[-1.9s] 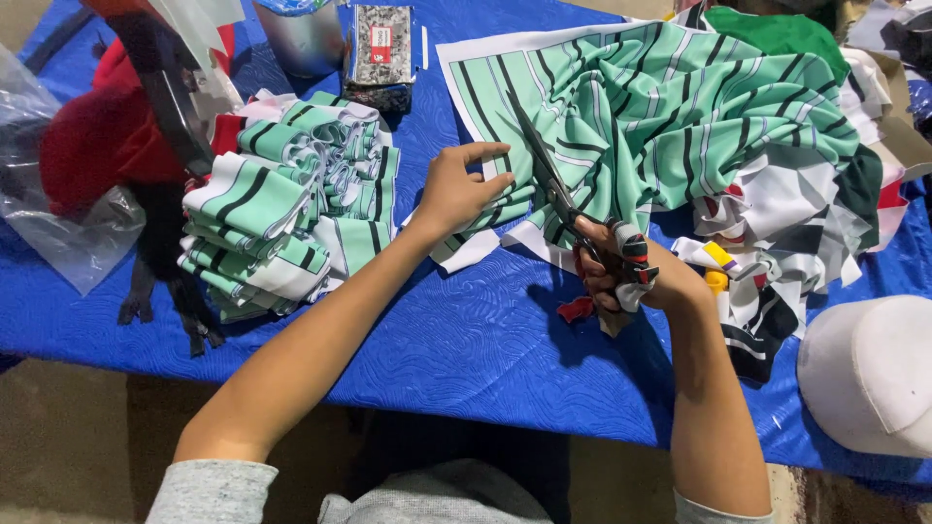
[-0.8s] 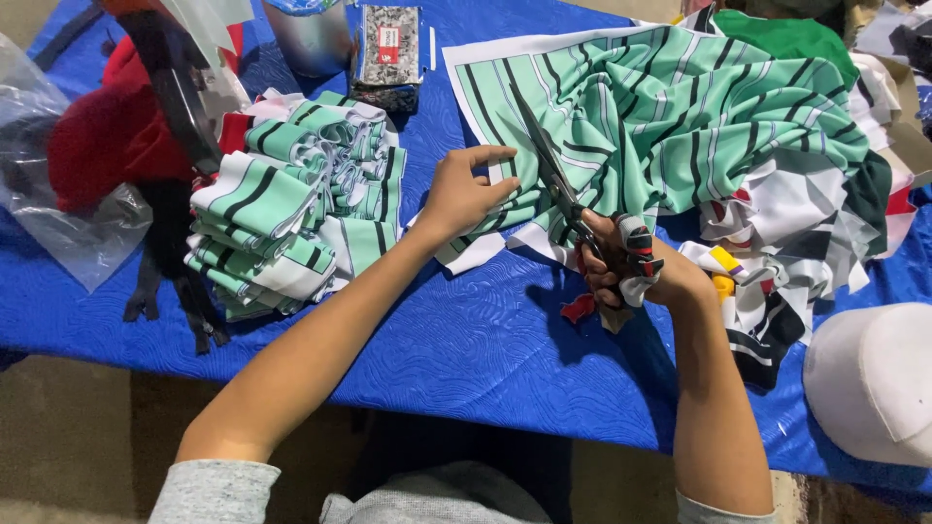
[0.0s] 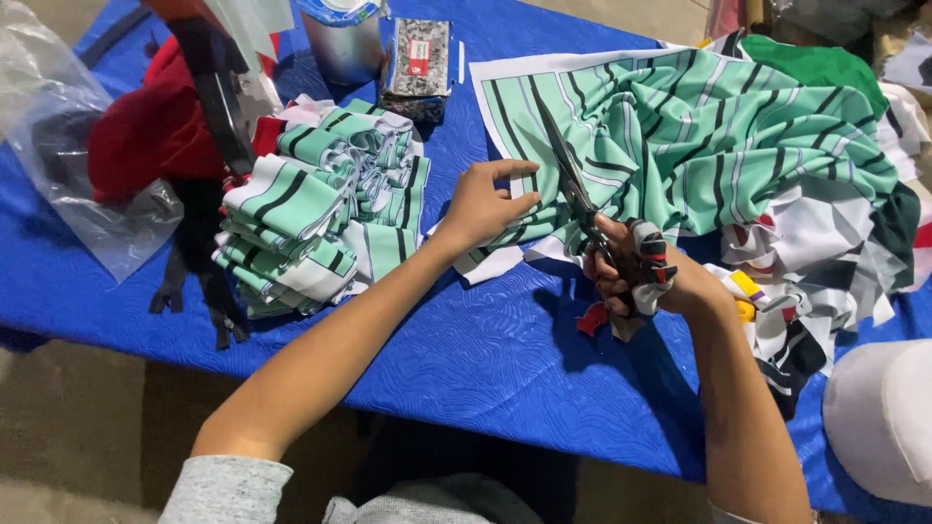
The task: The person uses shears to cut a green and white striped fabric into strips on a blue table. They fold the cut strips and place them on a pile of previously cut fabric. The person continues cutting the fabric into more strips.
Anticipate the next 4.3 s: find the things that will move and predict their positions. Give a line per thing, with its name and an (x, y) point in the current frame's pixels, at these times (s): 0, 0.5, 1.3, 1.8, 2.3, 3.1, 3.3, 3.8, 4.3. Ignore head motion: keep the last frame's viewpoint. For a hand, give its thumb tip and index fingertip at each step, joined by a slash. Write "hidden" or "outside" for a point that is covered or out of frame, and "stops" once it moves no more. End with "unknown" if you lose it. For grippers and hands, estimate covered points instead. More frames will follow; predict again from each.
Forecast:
large shears with cloth-wrapped handles: (581, 208) (586, 208) (584, 200) (581, 201) (581, 200) (579, 194) stops
left hand: (539, 195)/(541, 162) (537, 196)/(537, 156) (544, 202)/(543, 158) (541, 203)/(543, 159) (541, 204)/(544, 159) (539, 209)/(543, 163) stops
right hand: (588, 218)/(609, 263) (590, 217)/(611, 262) (587, 208)/(611, 253) (586, 208)/(611, 254) (580, 200)/(606, 247) (571, 197)/(600, 243) (572, 193)/(601, 241) stops

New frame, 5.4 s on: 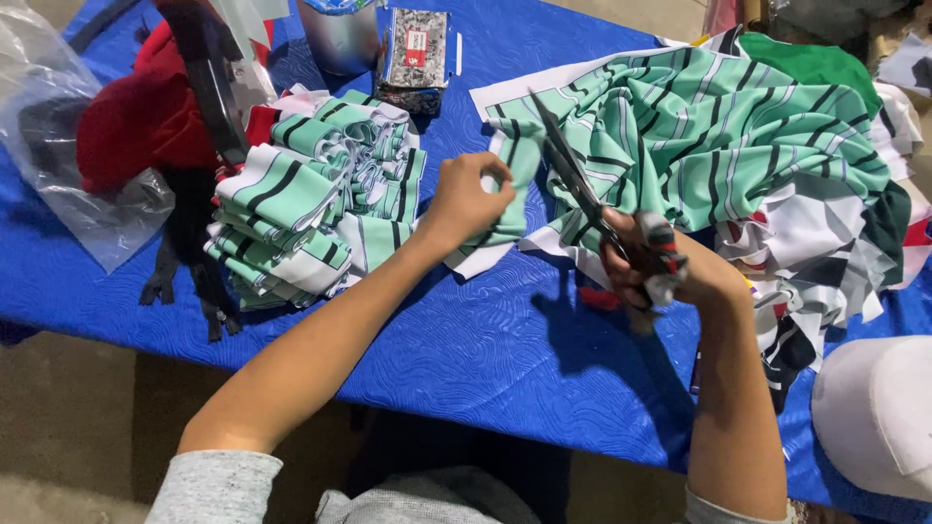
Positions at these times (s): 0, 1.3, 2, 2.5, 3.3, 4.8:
large shears with cloth-wrapped handles: (588, 202) (614, 217) (599, 221) (602, 209) (604, 206) (594, 197)
green and white striped fabric strip: (510, 192) (494, 191) (511, 206) stops
left hand: (512, 187)/(514, 179) (516, 155)/(501, 120) (540, 173)/(540, 163) (534, 185)/(539, 183) (540, 192)/(548, 188) (541, 193)/(554, 190)
right hand: (592, 215)/(610, 260) (627, 258)/(650, 309) (599, 250)/(624, 300) (610, 229)/(635, 278) (613, 222)/(638, 270) (601, 223)/(627, 270)

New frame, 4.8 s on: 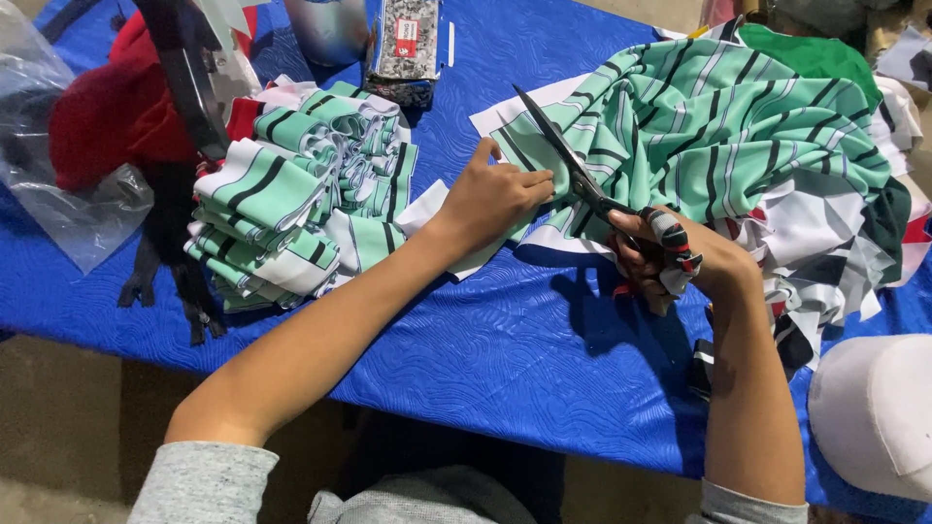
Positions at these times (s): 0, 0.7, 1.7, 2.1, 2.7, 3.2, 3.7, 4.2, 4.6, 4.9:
large shears with cloth-wrapped handles: (591, 194) (585, 188) (580, 187) (576, 180) (575, 173) (569, 167) (560, 164) (554, 151) (544, 139) (542, 138)
green and white striped fabric strip: (513, 204) (513, 200) (516, 198) (517, 193) (519, 190) (519, 187) (519, 185) stops
left hand: (537, 189)/(550, 186) (538, 190)/(550, 188) (534, 188)/(550, 190) (534, 189)/(547, 191) (533, 190)/(545, 196) (531, 192)/(540, 198) (535, 193)/(538, 200) (534, 195)/(531, 205) (528, 193)/(532, 203) (526, 189)/(533, 194)
right hand: (599, 220)/(625, 268) (589, 217)/(616, 264) (569, 222)/(612, 267) (556, 218)/(609, 266) (558, 199)/(598, 250) (553, 195)/(594, 240) (550, 188)/(587, 236) (543, 176)/(584, 225) (531, 161)/(574, 209) (539, 156)/(576, 202)

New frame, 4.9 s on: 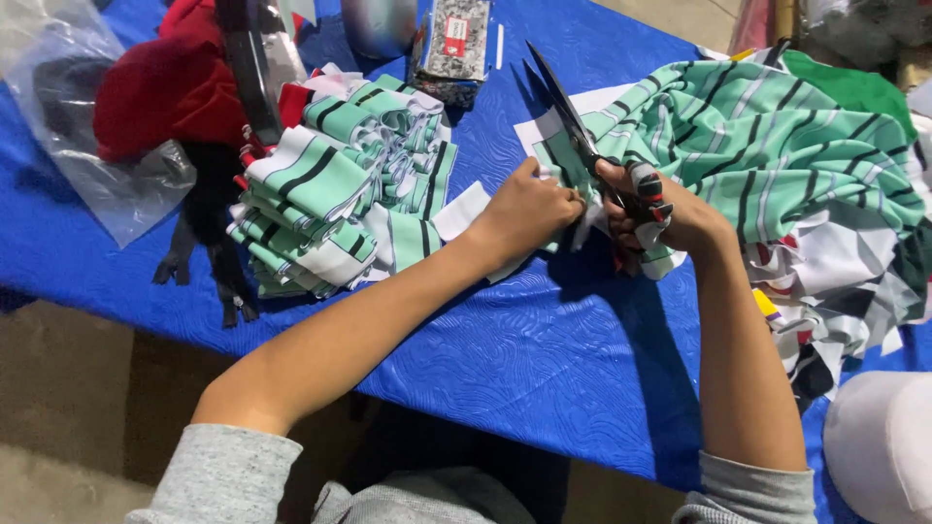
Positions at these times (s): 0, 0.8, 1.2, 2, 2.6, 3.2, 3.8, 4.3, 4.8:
large shears with cloth-wrapped handles: (587, 150) (678, 184) (704, 192) stops
large green striped fabric: (735, 147) (767, 153) stops
green and white striped fabric strip: (553, 189) (559, 223) (576, 228) (597, 170) (566, 205) (559, 197) (546, 219) (558, 172) (553, 184)
left hand: (565, 200)/(572, 205) (596, 196)/(592, 188) (607, 221)/(609, 210) (626, 22)/(650, 77) (584, 121)/(589, 101) (560, 198)/(559, 179) (532, 241)/(553, 164) (545, 236)/(549, 154) (537, 235)/(552, 161)
right hand: (588, 169)/(620, 217) (659, 227)/(679, 212) (596, 231)/(602, 204) (630, 240)/(635, 248) (554, 290)/(560, 276) (566, 246)/(567, 214) (576, 211)/(586, 199) outside/(640, 13) (569, 240)/(571, 223)

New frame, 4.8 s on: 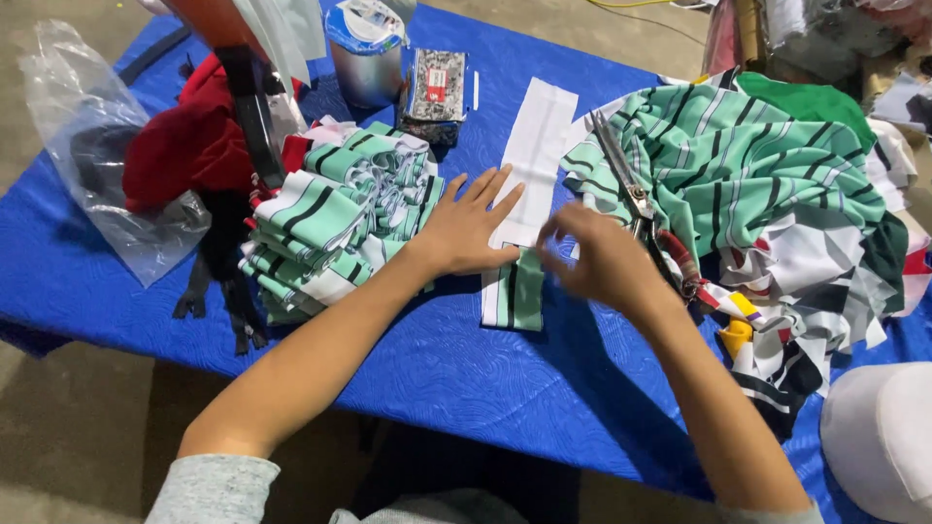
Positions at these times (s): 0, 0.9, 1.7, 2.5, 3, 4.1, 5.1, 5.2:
green and white striped fabric strip: (526, 208) (530, 207) (535, 221) (537, 210) (537, 203) (533, 220) (532, 233) (531, 235)
left hand: (515, 255)/(523, 188) (530, 236)/(525, 183) (542, 263)/(532, 190) (536, 224)/(534, 198) (531, 255)/(527, 242) (530, 221)/(528, 216) (532, 251)/(539, 218) (537, 249)/(541, 220)
right hand: (541, 257)/(541, 241) (509, 325)/(498, 314) (510, 349)/(520, 346) (522, 303)/(522, 297) (529, 308)/(535, 279) (529, 272)/(531, 253) (515, 323)/(518, 317) (520, 319)/(520, 310)

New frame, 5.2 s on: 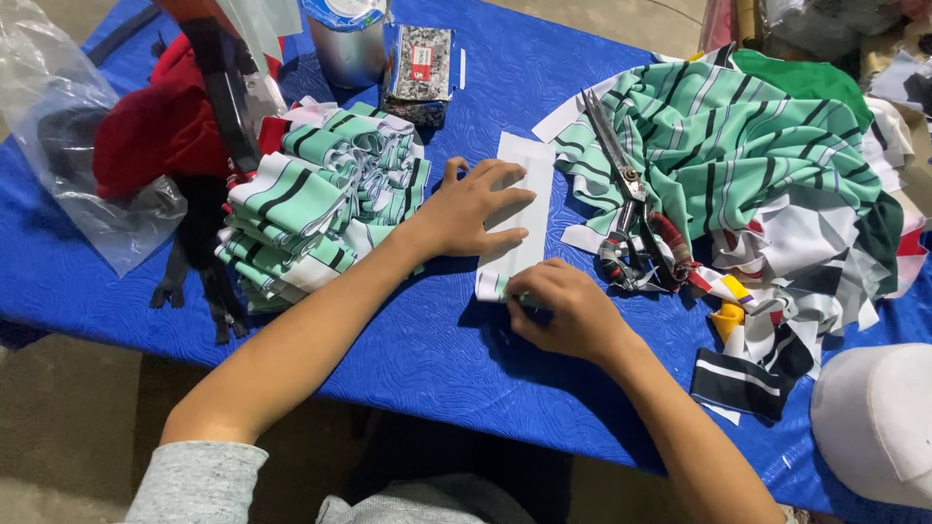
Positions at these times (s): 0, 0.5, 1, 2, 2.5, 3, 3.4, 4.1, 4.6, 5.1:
green and white striped fabric strip: (520, 217) (519, 208) (519, 207) (510, 232) (509, 238) (505, 243) (506, 240) (506, 261) (507, 252) (509, 265)
left hand: (525, 232)/(530, 202) (525, 218)/(522, 199) (517, 240)/(505, 234) (524, 206)/(518, 203) (518, 217)/(510, 210) (524, 187)/(515, 207) (526, 238)/(514, 220) (533, 216)/(518, 208) (530, 216)/(509, 216) (520, 189)/(508, 207)
right hand: (507, 304)/(508, 295) (518, 273)/(521, 244) (517, 284)/(516, 274) (526, 251)/(532, 228) (512, 289)/(515, 281) (522, 239)/(528, 205) (508, 289)/(507, 269) (512, 290)/(516, 279) (520, 247)/(533, 214) (512, 270)/(517, 241)

